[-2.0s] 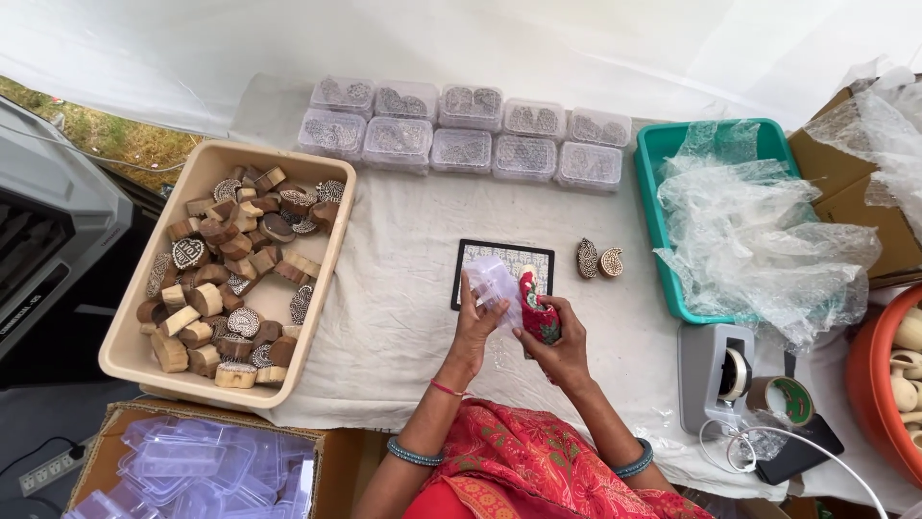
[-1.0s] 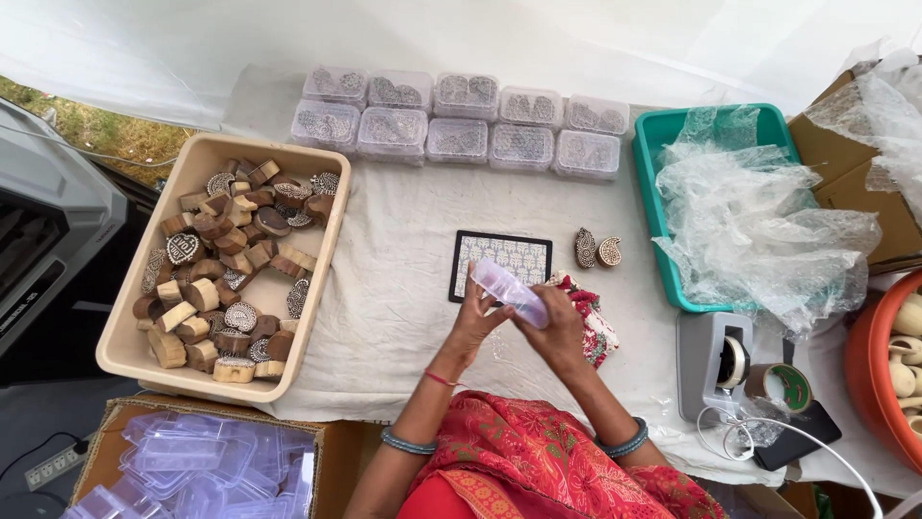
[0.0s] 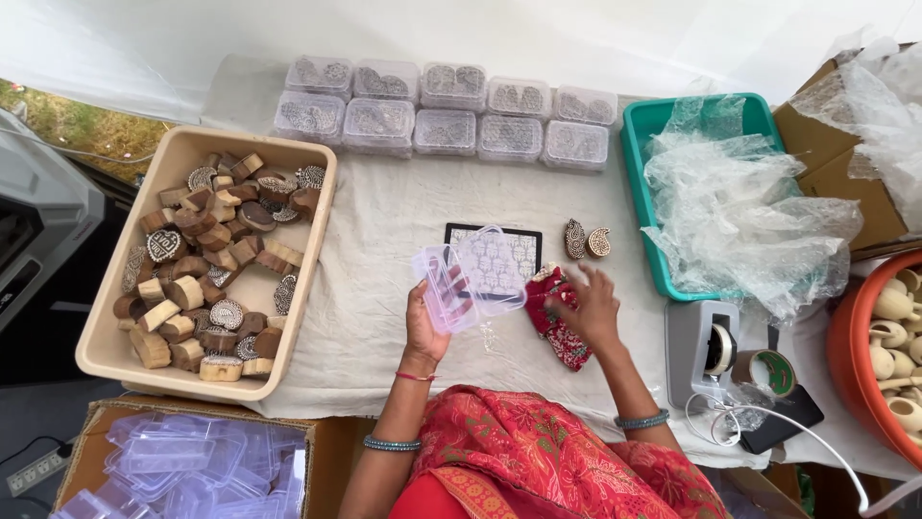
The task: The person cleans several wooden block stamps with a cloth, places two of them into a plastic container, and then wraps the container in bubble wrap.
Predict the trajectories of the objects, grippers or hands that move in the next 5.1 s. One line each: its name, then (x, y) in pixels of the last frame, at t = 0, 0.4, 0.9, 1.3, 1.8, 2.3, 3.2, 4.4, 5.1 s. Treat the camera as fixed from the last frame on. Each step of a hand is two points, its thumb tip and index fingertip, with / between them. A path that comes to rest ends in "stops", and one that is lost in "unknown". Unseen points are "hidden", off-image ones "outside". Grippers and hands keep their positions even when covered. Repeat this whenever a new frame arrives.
clear lilac plastic container with hinged lid: (461, 283) (467, 280) (479, 279) (466, 279) (475, 285) (468, 283) (479, 281) (450, 266) (478, 262)
red floral cloth: (556, 313) (560, 306) (467, 266) (476, 301) (467, 274) (477, 277) (461, 314) (505, 342) (526, 310)
left hand: (425, 281)/(440, 261) (428, 277)/(446, 262) (445, 279)/(466, 266) (435, 279)/(458, 266) (437, 279)/(463, 265) (439, 275)/(458, 261) (443, 278)/(469, 269) (406, 267)/(426, 252) (447, 279)/(440, 251)
right hand: (550, 303)/(564, 268) (574, 302)/(584, 287) (467, 305)/(456, 274) (464, 317)/(463, 297) (464, 294)/(458, 261) (460, 291)/(459, 250) (472, 283)/(459, 267) (500, 332)/(491, 313) (533, 308)/(525, 286)

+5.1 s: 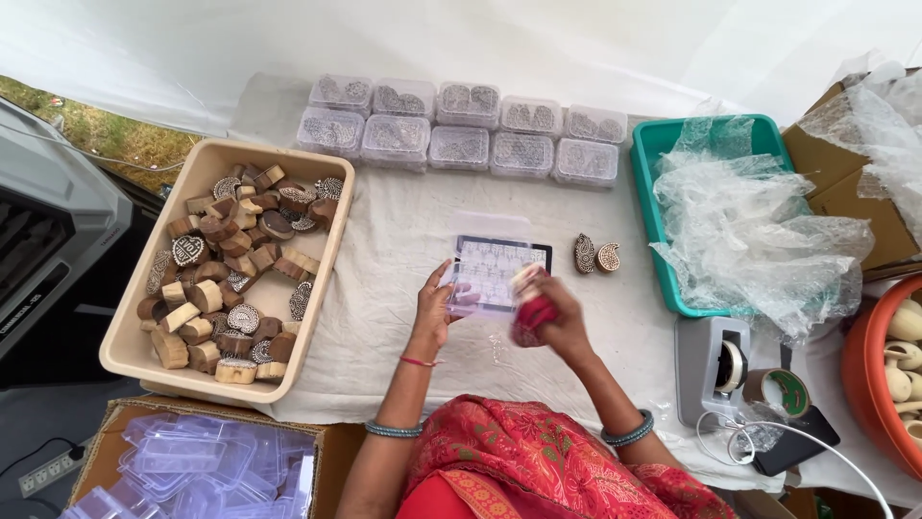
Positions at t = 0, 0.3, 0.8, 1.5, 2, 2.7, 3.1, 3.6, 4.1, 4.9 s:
clear lilac plastic container with hinged lid: (487, 271) (491, 271) (519, 327) (504, 298) (504, 312) (506, 289) (502, 279) (502, 316) (496, 329) (486, 304)
red floral cloth: (532, 306) (545, 282) (524, 272) (563, 301) (533, 282) (534, 281) (502, 301) (528, 285) (511, 280) (543, 299)
left hand: (455, 286)/(450, 260) (467, 304)/(460, 263) (502, 318)/(509, 302) (475, 321)/(462, 276) (491, 335)/(496, 289) (472, 319)/(482, 276) (470, 309)/(470, 276) (479, 301)/(479, 277) (481, 312)/(473, 278) (455, 285)/(461, 272)
right hand: (539, 316)/(532, 294) (540, 285)/(538, 275) (522, 282)/(514, 279) (561, 292)/(572, 274) (518, 306)/(512, 273) (534, 301)/(535, 280) (509, 313)/(504, 288) (534, 309)/(524, 298) (501, 292)/(504, 290) (540, 290)/(534, 286)

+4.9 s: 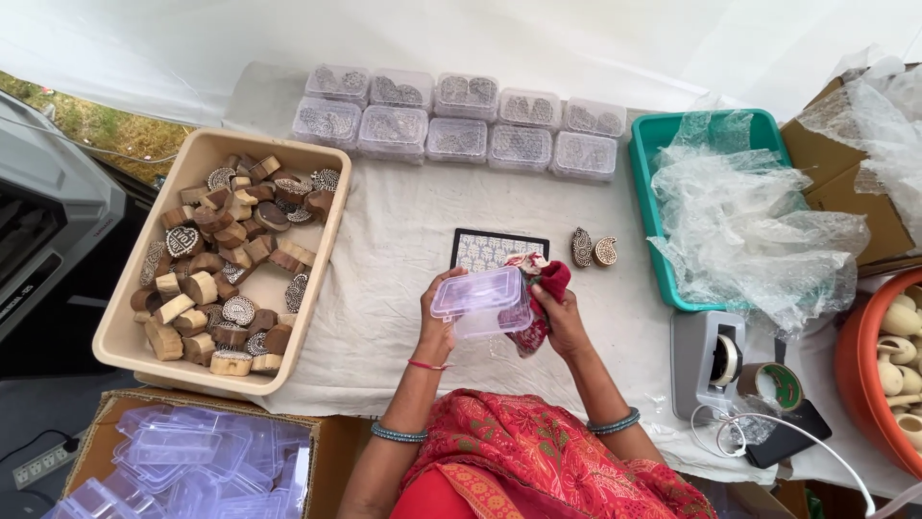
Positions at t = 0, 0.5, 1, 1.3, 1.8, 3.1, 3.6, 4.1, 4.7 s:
clear lilac plastic container with hinged lid: (483, 300) (479, 275) (477, 265) (478, 263) (483, 268) (504, 274) (497, 265) (504, 266) (503, 271)
red floral cloth: (540, 296) (546, 290) (501, 309) (491, 316) (525, 262) (550, 341) stops
left hand: (452, 281)/(458, 268) (463, 278)/(464, 273) (465, 281)/(473, 271) (467, 286)/(479, 278) (485, 296)/(493, 289) (477, 275)/(456, 251) (481, 300)/(477, 280) (478, 295)/(478, 290) (479, 296)/(479, 274)
right hand: (537, 286)/(531, 282) (547, 281)/(545, 277) (501, 340)/(488, 315) (491, 338)/(480, 316) (505, 292)/(518, 262) (528, 285)/(531, 288) (524, 272)/(541, 257) (534, 237)/(545, 237) (573, 259)/(594, 235)

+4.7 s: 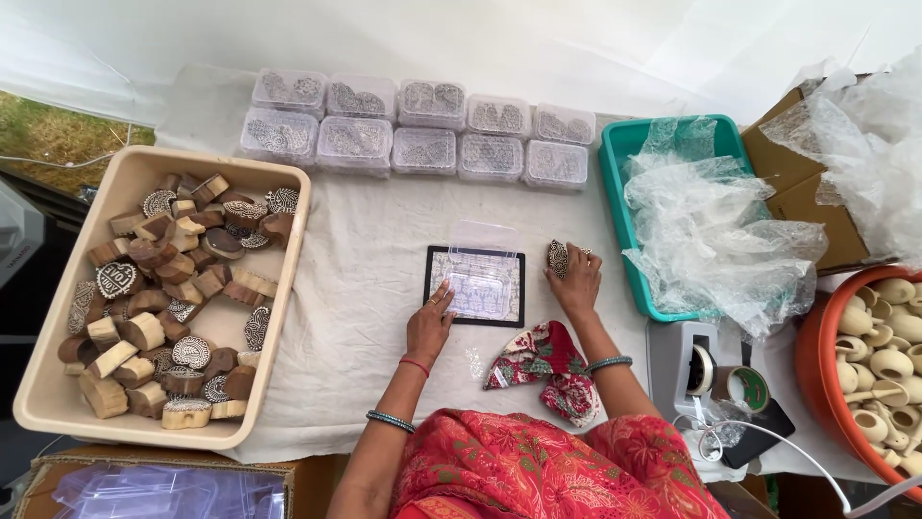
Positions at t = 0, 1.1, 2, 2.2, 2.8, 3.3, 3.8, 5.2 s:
dark oval wooden block stamp: (558, 258) (461, 283) (459, 290) (459, 290) (459, 290) (459, 290) (463, 288) (481, 291)
light paisley wooden block stamp: (585, 254) (585, 254) (580, 266) (580, 268) (494, 289) (508, 290) (505, 292) (466, 298)
left hand: (454, 313)/(453, 290) (452, 315)/(430, 269) (454, 316)/(435, 271) (453, 317)/(435, 272) (458, 316)/(447, 278) (472, 317)/(454, 290) (472, 310)/(455, 286) (477, 314)/(457, 277)
right hand: (548, 269)/(568, 244) (457, 296)/(473, 282) (563, 276)/(591, 259) (568, 275)/(591, 259) (490, 304)/(506, 280) (500, 299)/(517, 281) (496, 300)/(514, 283) (489, 310)/(494, 289)

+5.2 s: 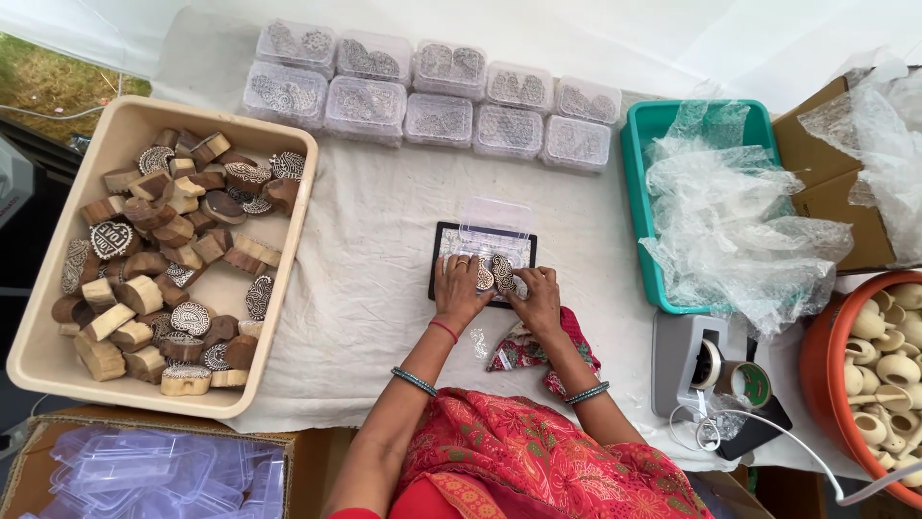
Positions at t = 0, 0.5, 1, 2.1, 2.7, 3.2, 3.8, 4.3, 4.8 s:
left hand: (494, 295)/(475, 255) (488, 287)/(479, 249) (488, 289)/(470, 249) (470, 294)/(449, 258) (473, 295)/(471, 264) (470, 294)/(471, 264) (469, 292)/(470, 264) (465, 270)/(459, 252) (577, 390)/(578, 387)
right hand: (507, 291)/(513, 270) (499, 288)/(508, 269) (506, 286)/(519, 270) (542, 211)/(542, 205) (512, 302)/(510, 285) (502, 304)/(520, 253) (504, 303)/(521, 253) (520, 280)/(531, 261) (529, 293)/(528, 267)

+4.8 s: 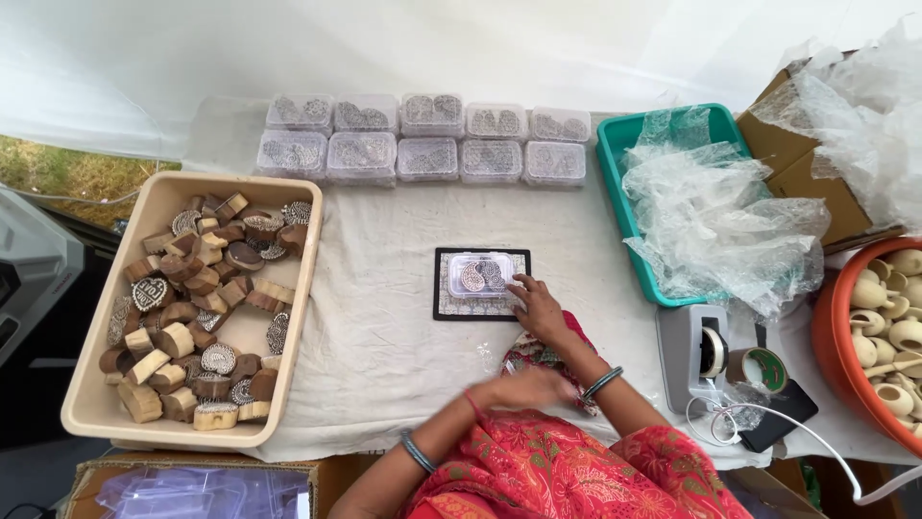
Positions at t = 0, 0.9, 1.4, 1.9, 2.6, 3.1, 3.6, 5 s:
bubble wrap sheet: hidden hidden (770, 259) (755, 254) (714, 264) (540, 293) (508, 288) (497, 269)
left hand: (566, 396)/(571, 394) (561, 445)/(576, 444) (474, 301)/(466, 272) (460, 297)/(456, 276) (503, 301)/(486, 269) (501, 281)/(495, 254) (472, 283)/(467, 259) (464, 263)/(474, 267)

